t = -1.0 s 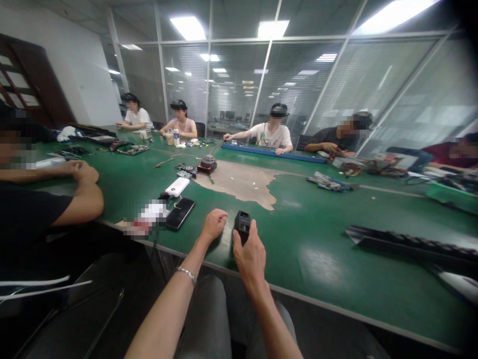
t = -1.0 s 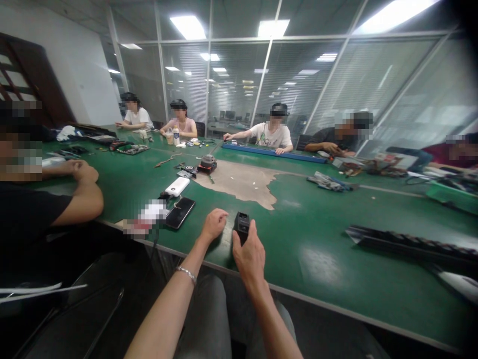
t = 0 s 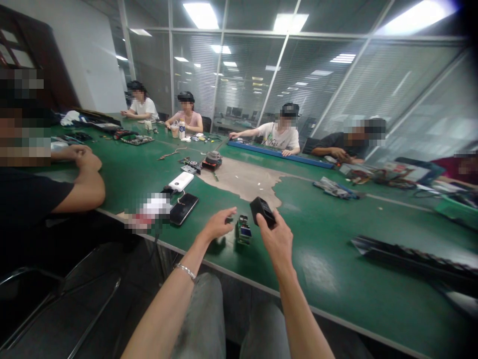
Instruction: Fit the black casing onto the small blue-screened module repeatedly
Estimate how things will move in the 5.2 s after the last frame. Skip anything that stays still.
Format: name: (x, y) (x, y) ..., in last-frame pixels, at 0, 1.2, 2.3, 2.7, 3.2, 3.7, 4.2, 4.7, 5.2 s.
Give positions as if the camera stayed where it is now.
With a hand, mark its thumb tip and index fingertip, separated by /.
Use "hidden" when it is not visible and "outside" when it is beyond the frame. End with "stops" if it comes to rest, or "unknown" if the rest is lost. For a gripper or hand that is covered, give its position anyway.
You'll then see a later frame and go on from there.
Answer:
black plastic casing: hidden (274, 237) (251, 223) (251, 227) (255, 222) (276, 234) (274, 236) (273, 225) (252, 225)
left hand: (231, 226)/(238, 209) (247, 246)/(244, 208) (230, 223)/(238, 214) (234, 222)/(239, 216) (234, 223)/(240, 217) (237, 228)/(242, 222) (239, 230)/(245, 224) (237, 226)/(242, 218) (235, 225)/(241, 215)

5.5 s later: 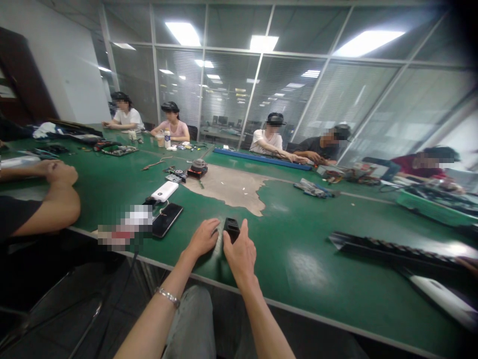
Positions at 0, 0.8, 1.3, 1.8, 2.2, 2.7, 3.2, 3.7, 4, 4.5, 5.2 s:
black plastic casing: (232, 232) (231, 237) (230, 235) (229, 238) (227, 233) (251, 234) (252, 242) (248, 237) (235, 228) (229, 232) (229, 234)
right hand: (230, 233)/(248, 221) (230, 240)/(242, 231) (227, 246)/(239, 236) (225, 247)/(240, 237) (225, 239)/(237, 232) (249, 240)/(261, 234) (246, 249)/(264, 241) (245, 242)/(259, 234) (233, 233)/(245, 225) (226, 238)/(237, 228) (223, 241)/(240, 228)

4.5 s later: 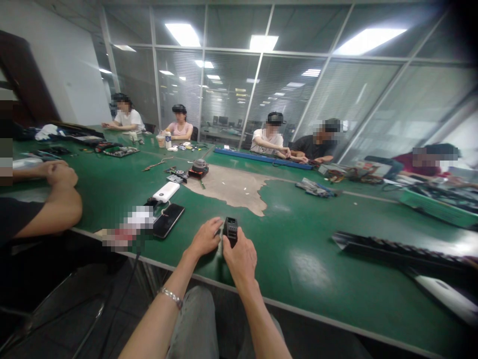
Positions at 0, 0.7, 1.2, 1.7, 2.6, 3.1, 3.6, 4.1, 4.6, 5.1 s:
black plastic casing: (231, 232) (231, 234) (244, 224) (255, 240) (256, 241) (233, 229) (230, 230) (230, 234) (235, 226) (257, 241)
right hand: (228, 238)/(239, 228) (225, 241)/(242, 229) (240, 233)/(257, 222) (252, 246)/(267, 239) (253, 247)/(266, 238) (230, 234)/(244, 222) (228, 235)/(242, 223) (226, 242)/(242, 230) (231, 232)/(248, 222) (254, 247)/(268, 238)

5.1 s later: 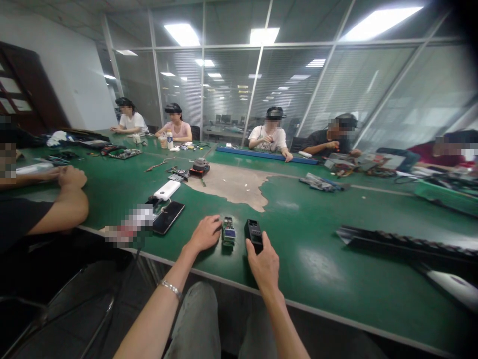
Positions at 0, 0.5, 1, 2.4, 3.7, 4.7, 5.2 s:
black plastic casing: (254, 235) (254, 238) (241, 227) (229, 229) (251, 236) (230, 224) (230, 230)
left hand: (219, 231)/(225, 223) (222, 233)/(227, 224) (221, 234)/(225, 224) (216, 231)/(222, 218) (226, 252)/(228, 222) (223, 248)/(226, 220) (216, 234)/(222, 217)
right hand: (250, 241)/(265, 233) (250, 244)/(266, 232) (241, 232)/(251, 222) (227, 231)/(240, 218) (249, 241)/(260, 231) (228, 230)/(238, 219) (226, 237)/(239, 226)

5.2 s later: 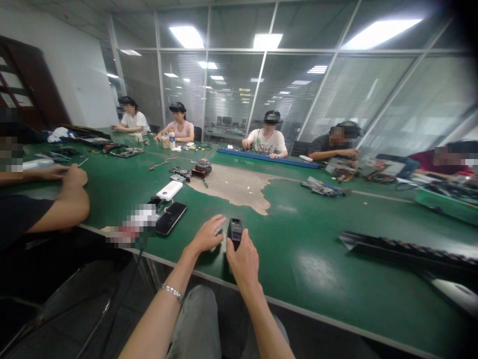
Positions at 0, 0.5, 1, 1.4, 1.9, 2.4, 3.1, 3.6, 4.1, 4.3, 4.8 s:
black plastic casing: (235, 232) (236, 233) (261, 236) (258, 239) (256, 235) (239, 227) (235, 234) (235, 230) (257, 238) stops
right hand: (231, 239)/(245, 229) (233, 238)/(245, 227) (258, 241)/(270, 230) (254, 246)/(269, 234) (253, 242)/(265, 230) (235, 236)/(246, 223) (230, 243)/(244, 224) (230, 235)/(244, 223) (254, 242)/(267, 231) (252, 243)/(265, 231) (254, 248)/(266, 231)

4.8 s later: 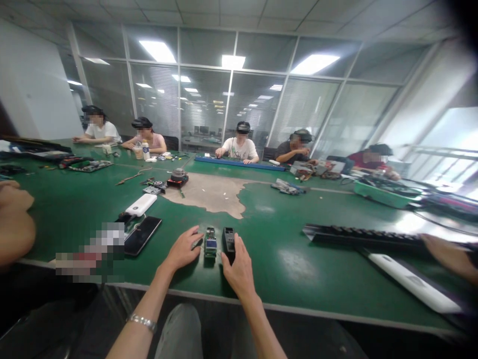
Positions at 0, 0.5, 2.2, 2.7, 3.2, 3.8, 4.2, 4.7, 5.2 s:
black plastic casing: (229, 243) (232, 243) (210, 240) (217, 232) (228, 243) (228, 243) (229, 237) (212, 235) (210, 238)
right hand: (226, 253)/(236, 235) (229, 250)/(242, 235) (205, 247)/(220, 235) (211, 237)/(225, 226) (223, 250)/(236, 238) (225, 252)/(238, 239) (226, 244)/(234, 233) (208, 241)/(214, 234) (207, 244)/(215, 239)

